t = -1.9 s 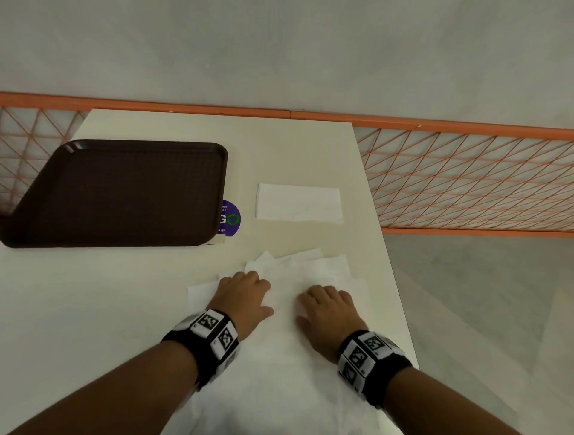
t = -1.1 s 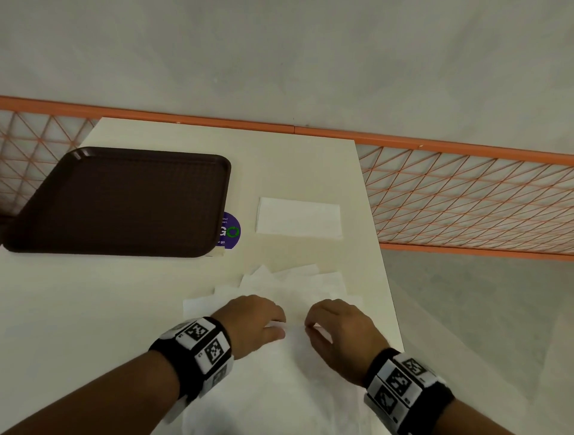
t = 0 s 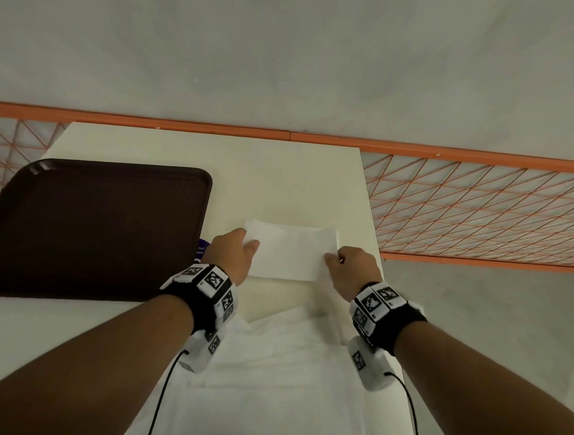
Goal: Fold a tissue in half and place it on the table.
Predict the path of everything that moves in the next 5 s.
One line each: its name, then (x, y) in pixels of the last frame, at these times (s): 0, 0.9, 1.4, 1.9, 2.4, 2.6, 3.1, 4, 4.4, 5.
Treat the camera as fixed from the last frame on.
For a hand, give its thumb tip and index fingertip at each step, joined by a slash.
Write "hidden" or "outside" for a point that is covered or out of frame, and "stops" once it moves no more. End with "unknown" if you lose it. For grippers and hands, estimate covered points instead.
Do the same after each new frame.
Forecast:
left hand: (255, 238)/(243, 247) (256, 229)/(239, 233) (258, 238)/(237, 241) (271, 355)/(269, 338) (260, 434)/(261, 375) outside/(262, 380) (223, 384)/(230, 388) (216, 421)/(223, 404) (206, 421)/(219, 405) (181, 417)/(209, 424)
right hand: (329, 253)/(336, 272) (335, 248)/(346, 256) (329, 247)/(341, 255) (297, 375)/(300, 361) (281, 429)/(292, 385) (284, 428)/(285, 423) (323, 377)/(321, 374) outside/(308, 416) outside/(319, 425) outside

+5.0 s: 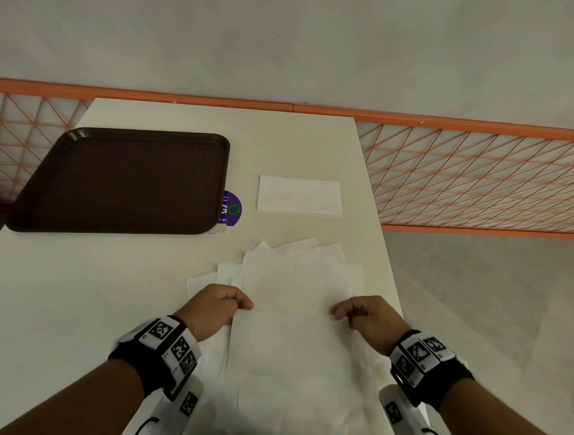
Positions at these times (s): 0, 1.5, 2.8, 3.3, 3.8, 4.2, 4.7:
white paper tissue: (290, 350) (297, 303) (305, 241) (302, 189) (301, 192) stops
left hand: (228, 308)/(251, 310) (277, 317)/(264, 305) (274, 236)/(277, 235) (269, 174)/(263, 185) (274, 179)/(258, 177) (275, 184)/(259, 193) (283, 198)/(269, 196)
right hand: (359, 324)/(336, 322) (321, 325)/(329, 308) (334, 230)/(332, 233) (333, 188)/(336, 193) (335, 189)/(340, 192) (332, 191)/(342, 197) (334, 204)/(340, 205)

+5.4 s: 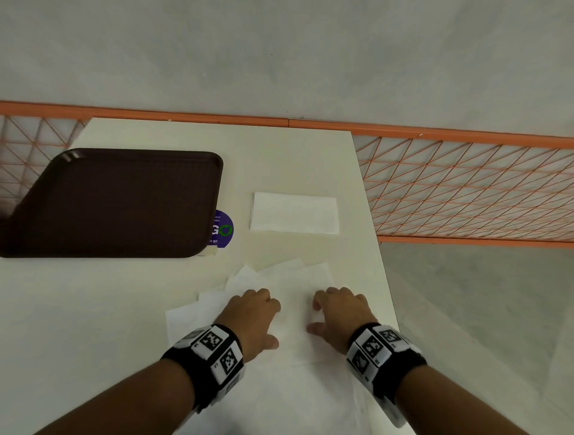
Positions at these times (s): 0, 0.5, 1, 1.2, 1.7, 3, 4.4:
white paper tissue: (289, 368) (292, 365) (294, 362) (292, 364) (290, 352) (287, 353) (286, 324)
left hand: (283, 337)/(281, 303) (282, 335)/(282, 303) (282, 334)/(280, 298) (291, 338)/(291, 292) (279, 308)/(278, 294) (271, 324)/(269, 315) (268, 305)/(264, 297)
right hand: (306, 322)/(314, 303) (311, 326)/(331, 295) (319, 312)/(319, 312) (300, 333)/(297, 331) (323, 303)/(328, 305) (346, 333)/(321, 343) (301, 324)/(299, 302)

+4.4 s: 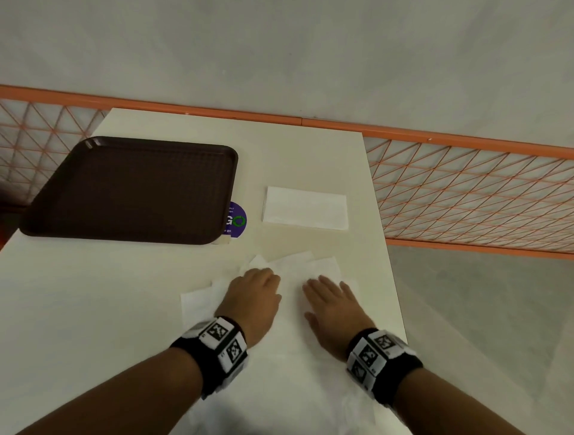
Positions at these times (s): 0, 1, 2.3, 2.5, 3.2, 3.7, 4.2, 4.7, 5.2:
white paper tissue: (293, 314) (303, 308) (309, 207) stops
white paper tissue: hidden hidden hidden hidden hidden (292, 329) (289, 353) (281, 363) (290, 337)
left hand: (280, 293)/(275, 286) (283, 307)/(280, 292) (274, 192)/(265, 202) (272, 190)/(265, 201) (277, 197)/(260, 202) (285, 243)/(273, 247) (274, 332)/(273, 323) (273, 314)/(274, 303) (263, 286)/(267, 291)
right hand: (310, 313)/(308, 293) (328, 302)/(329, 296) (341, 194)/(347, 201) (339, 194)/(346, 198) (339, 204)/(348, 208) (317, 260)/(325, 258) (299, 309)/(303, 297) (296, 302)/(293, 300) (321, 274)/(325, 277)

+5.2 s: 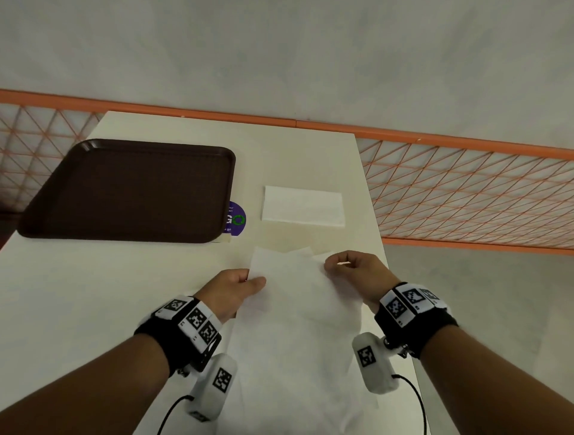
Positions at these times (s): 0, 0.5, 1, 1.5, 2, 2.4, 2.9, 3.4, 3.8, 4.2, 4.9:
white paper tissue: (294, 327) (289, 325) (291, 330) (287, 337) (288, 338) (288, 329) (290, 321) (294, 316) (299, 311) (302, 313) (316, 302)
left hand: (266, 279)/(270, 284) (255, 294)/(260, 294) (244, 300)/(257, 297) (241, 310)/(250, 302) (262, 306)/(264, 300) (269, 309)/(264, 300) (265, 298)/(260, 297) (294, 322)/(291, 289) (287, 307)/(274, 291) (285, 310)/(282, 288) (292, 302)/(290, 294)
right hand: (322, 267)/(326, 269) (324, 309)/(320, 304) (328, 316)/(326, 312) (358, 326)/(339, 330) (316, 312)/(313, 305) (306, 322)/(309, 313) (325, 299)/(325, 301) (302, 323)/(307, 302) (331, 312)/(340, 313) (314, 314)/(322, 291) (338, 284)/(345, 285)

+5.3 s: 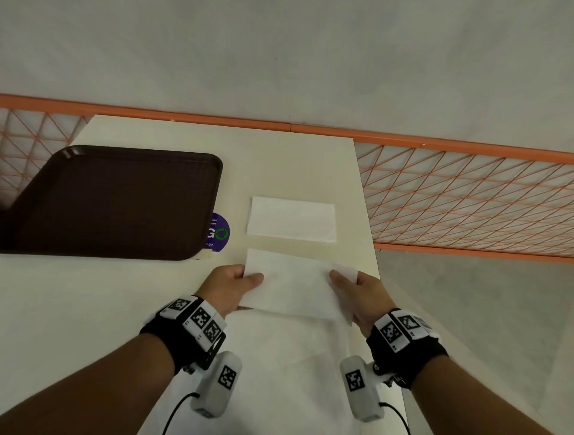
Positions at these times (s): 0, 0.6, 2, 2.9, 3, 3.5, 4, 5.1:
white paper tissue: (298, 285) (297, 214) (291, 220) stops
white paper tissue: hidden (267, 347) (267, 347) (273, 372) (267, 368) (267, 361) (259, 380) (268, 359)
left hand: (262, 275)/(264, 276) (260, 205)/(249, 212) (260, 240)/(249, 243) (240, 307)/(236, 298) (240, 295)/(238, 293) (245, 279)/(243, 280) (249, 294)/(244, 299) (255, 323)/(253, 319)
right hand: (331, 274)/(329, 277) (333, 219)/(334, 228) (309, 257)/(318, 263) (315, 305)/(316, 311) (316, 307)/(317, 314) (308, 292)/(301, 274) (305, 341)/(293, 343) (286, 335)/(290, 327)

